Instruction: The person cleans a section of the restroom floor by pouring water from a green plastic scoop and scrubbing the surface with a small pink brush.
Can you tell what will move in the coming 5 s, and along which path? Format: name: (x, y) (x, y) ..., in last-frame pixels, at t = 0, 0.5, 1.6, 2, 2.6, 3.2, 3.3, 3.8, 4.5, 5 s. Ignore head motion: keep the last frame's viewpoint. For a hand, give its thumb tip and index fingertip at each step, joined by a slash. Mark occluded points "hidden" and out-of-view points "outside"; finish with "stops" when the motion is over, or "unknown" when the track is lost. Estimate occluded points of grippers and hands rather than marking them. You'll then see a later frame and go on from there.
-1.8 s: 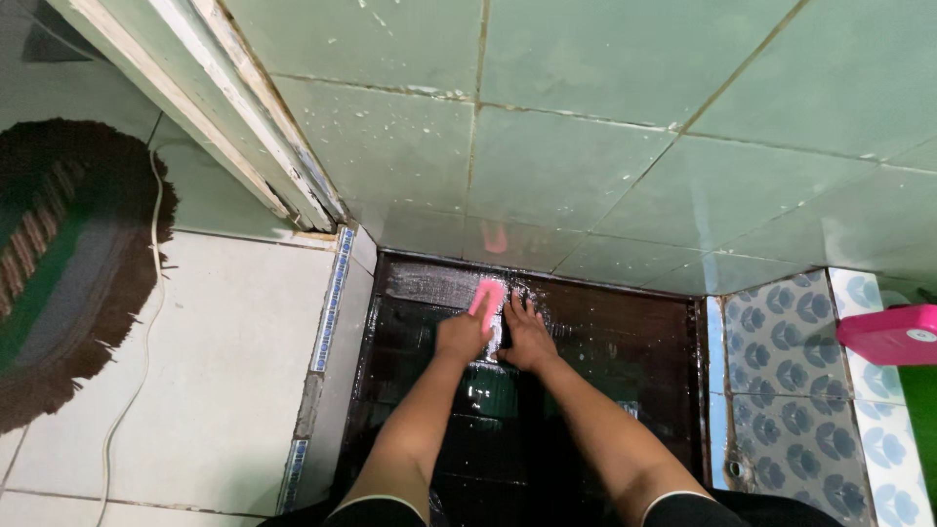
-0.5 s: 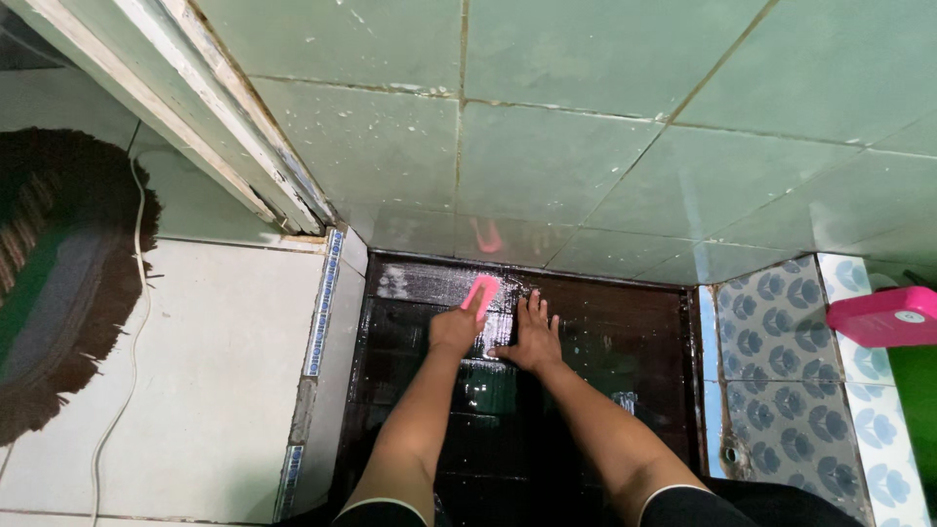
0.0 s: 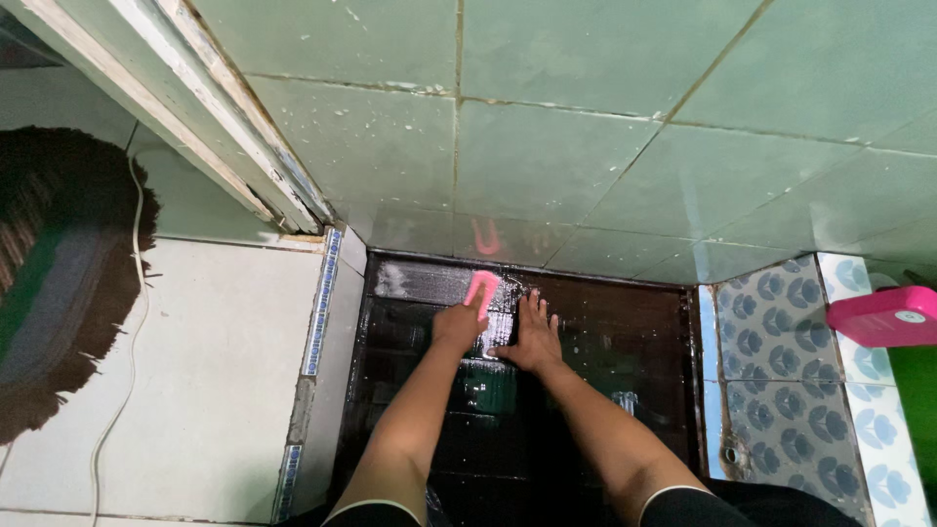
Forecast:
small pink scrub brush: (482, 291) (414, 277) (439, 283) (524, 294) (496, 288) (498, 302) (503, 304) (535, 313) (564, 317) (598, 315)
left hand: (488, 324)/(482, 285) (437, 296)/(407, 266) (463, 305)/(433, 276) (532, 326)/(520, 285) (512, 314)/(491, 280) (502, 331)/(498, 290) (510, 334)/(503, 294) (541, 343)/(532, 308) (565, 354)/(561, 308) (594, 351)/(598, 308)
right hand: (490, 354)/(526, 293) (495, 347)/(523, 291) (571, 316)/(589, 289) (573, 315)/(594, 291) (588, 317)/(606, 297) (623, 354)/(622, 335) (621, 353)/(622, 336) (650, 324)/(652, 320) (667, 309)/(668, 309) (668, 307)/(675, 302)

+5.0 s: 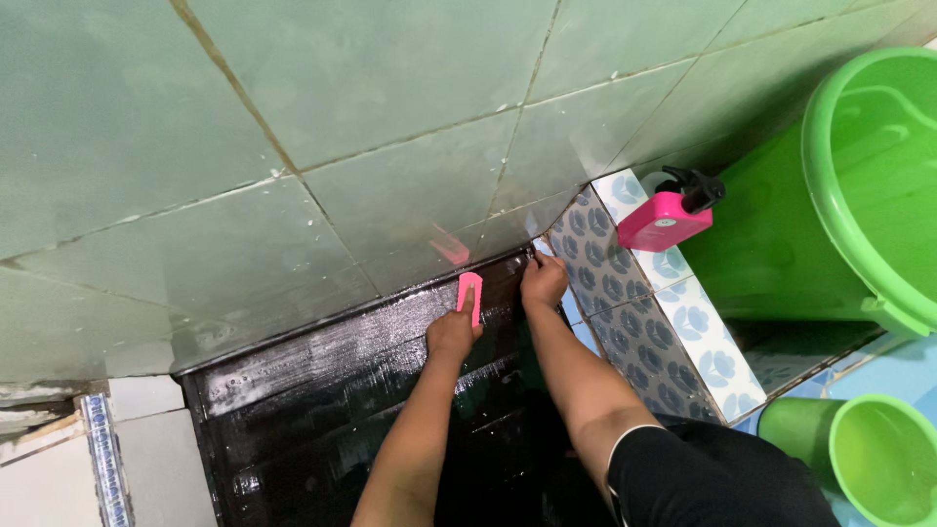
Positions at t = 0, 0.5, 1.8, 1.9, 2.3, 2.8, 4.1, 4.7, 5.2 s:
small pink scrub brush: (470, 294) (445, 304) (463, 300) (464, 296) (481, 292) (507, 277) (496, 285) (476, 291) (484, 290)
left hand: (479, 331)/(468, 287) (453, 340)/(445, 295) (465, 338)/(463, 290) (466, 335)/(465, 287) (475, 333)/(467, 278) (397, 344)/(395, 320) stops
right hand: (533, 258)/(538, 252) (529, 257)/(532, 253) (535, 259)/(537, 252) (533, 263)/(535, 259) (482, 303)/(485, 282) (486, 288)/(516, 259) (473, 302)/(505, 272) (464, 313)/(475, 282) (472, 313)/(484, 281)

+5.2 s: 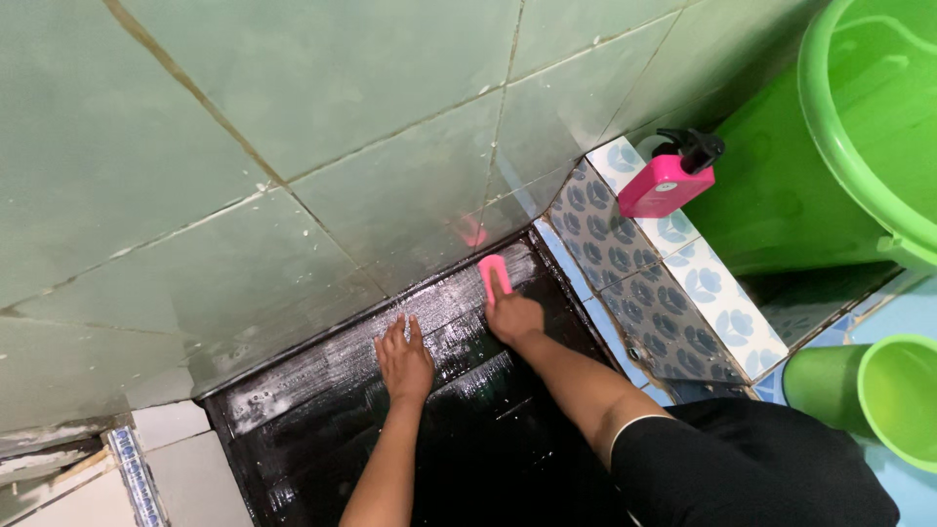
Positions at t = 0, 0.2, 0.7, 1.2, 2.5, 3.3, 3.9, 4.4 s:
small pink scrub brush: (495, 277) (470, 294) (451, 304) (455, 300) (503, 275) (324, 330) (266, 356) (300, 348)
left hand: (420, 346)/(412, 317) (419, 348)/(411, 319) (418, 348)/(411, 319) (419, 347)/(412, 318) (417, 351)/(415, 317) (252, 412)/(252, 384) (253, 401)/(251, 387) (259, 399)/(262, 391)
right hand: (487, 302)/(493, 268) (475, 318)/(469, 284) (455, 328)/(452, 291) (452, 329)/(450, 290) (494, 299)/(506, 262) (339, 358)/(318, 321) (288, 382)/(254, 349) (319, 378)/(291, 341)

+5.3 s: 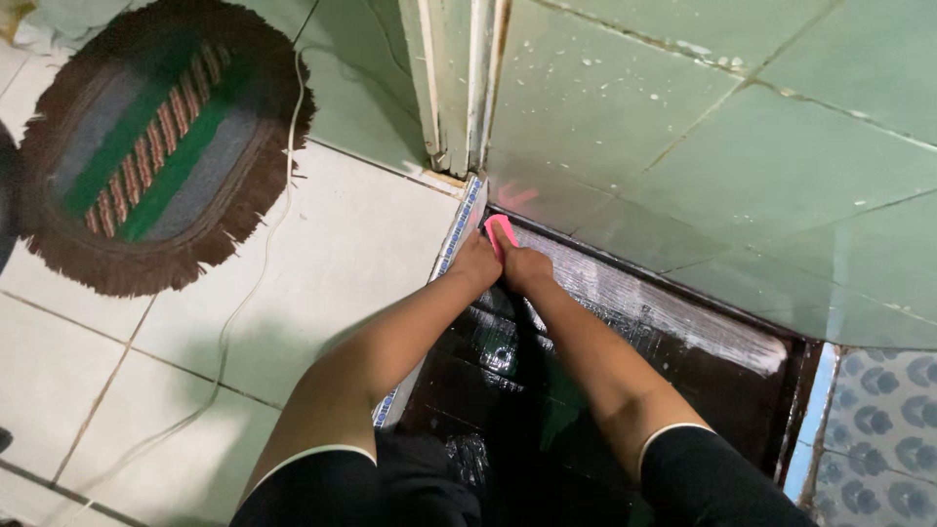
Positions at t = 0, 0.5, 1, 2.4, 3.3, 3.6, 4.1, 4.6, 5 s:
small pink scrub brush: (501, 234) (582, 269) (505, 255) (535, 242) (502, 235) (568, 262) (558, 250) (611, 272) (509, 230)
left hand: (487, 271)/(484, 262) (482, 270)/(480, 263) (486, 272)/(482, 261) (485, 277)/(483, 275) (479, 278)/(476, 276) (478, 279)/(477, 278) (477, 279)/(475, 277) (479, 280)/(479, 276) (485, 284)/(484, 281)
right hand: (503, 261)/(499, 221) (566, 295)/(584, 260) (517, 279)/(493, 246) (536, 270)/(529, 229) (506, 261)/(493, 227) (563, 288)/(561, 254) (557, 273)/(542, 249) (598, 284)/(602, 274) (508, 242)/(499, 230)

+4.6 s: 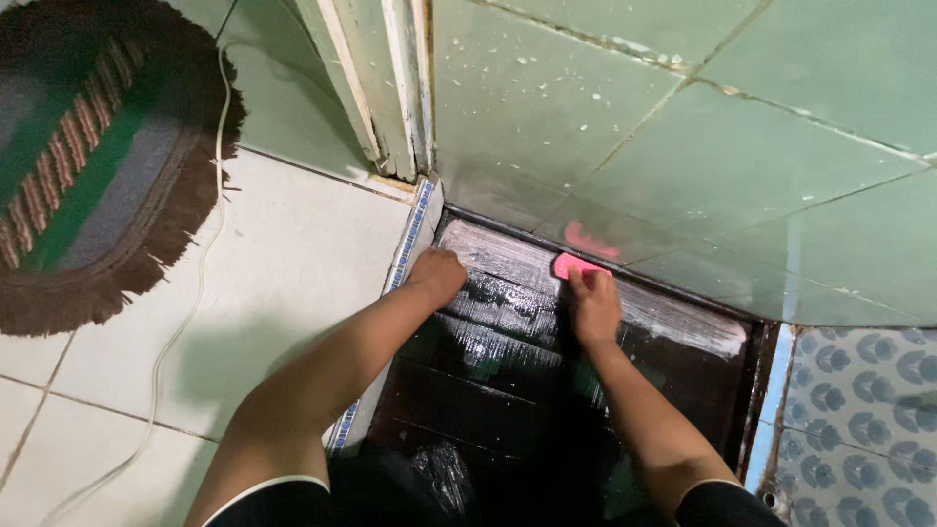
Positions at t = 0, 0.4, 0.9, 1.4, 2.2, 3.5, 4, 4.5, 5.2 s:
small pink scrub brush: (581, 269) (477, 228) (570, 261) (572, 263) (586, 272) (522, 244) (684, 300) (679, 307) (723, 324)
left hand: (447, 280)/(447, 275) (453, 285)/(453, 281) (452, 283)/(455, 275) (450, 284)/(454, 273) (449, 281)/(452, 274) (481, 272)/(490, 253) (532, 282)/(546, 264) (568, 298)/(582, 279) (576, 310)/(589, 297)
right hand: (569, 281)/(572, 271) (476, 240)/(467, 228) (564, 281)/(555, 258) (567, 284)/(561, 265) (580, 292)/(574, 268) (519, 259)/(510, 240) (662, 313)/(670, 295) (658, 322)/(663, 306) (688, 330)/(710, 317)

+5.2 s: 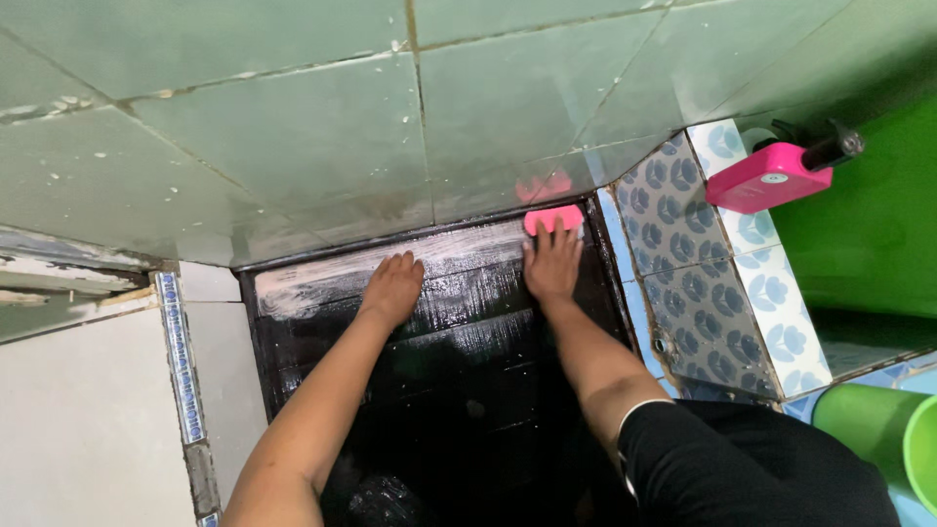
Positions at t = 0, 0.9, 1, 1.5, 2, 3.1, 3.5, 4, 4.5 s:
small pink scrub brush: (553, 220) (490, 249) (502, 244) (532, 245) (508, 248) (411, 262) (469, 251) (312, 276) (423, 266)
left hand: (406, 284)/(416, 264) (412, 289)/(424, 259) (414, 287)/(427, 258) (411, 288)/(422, 259) (411, 288)/(423, 257) (311, 293)/(320, 275) (303, 300)/(306, 289) (289, 288)/(285, 280) (290, 294)/(289, 283)
right hand: (525, 243)/(541, 219) (459, 283)/(481, 249) (477, 275)/(497, 242) (509, 269)/(526, 241) (511, 275)/(500, 248) (424, 279)/(400, 265) (493, 278)/(464, 253) (336, 287)/(308, 279) (441, 288)/(416, 265)

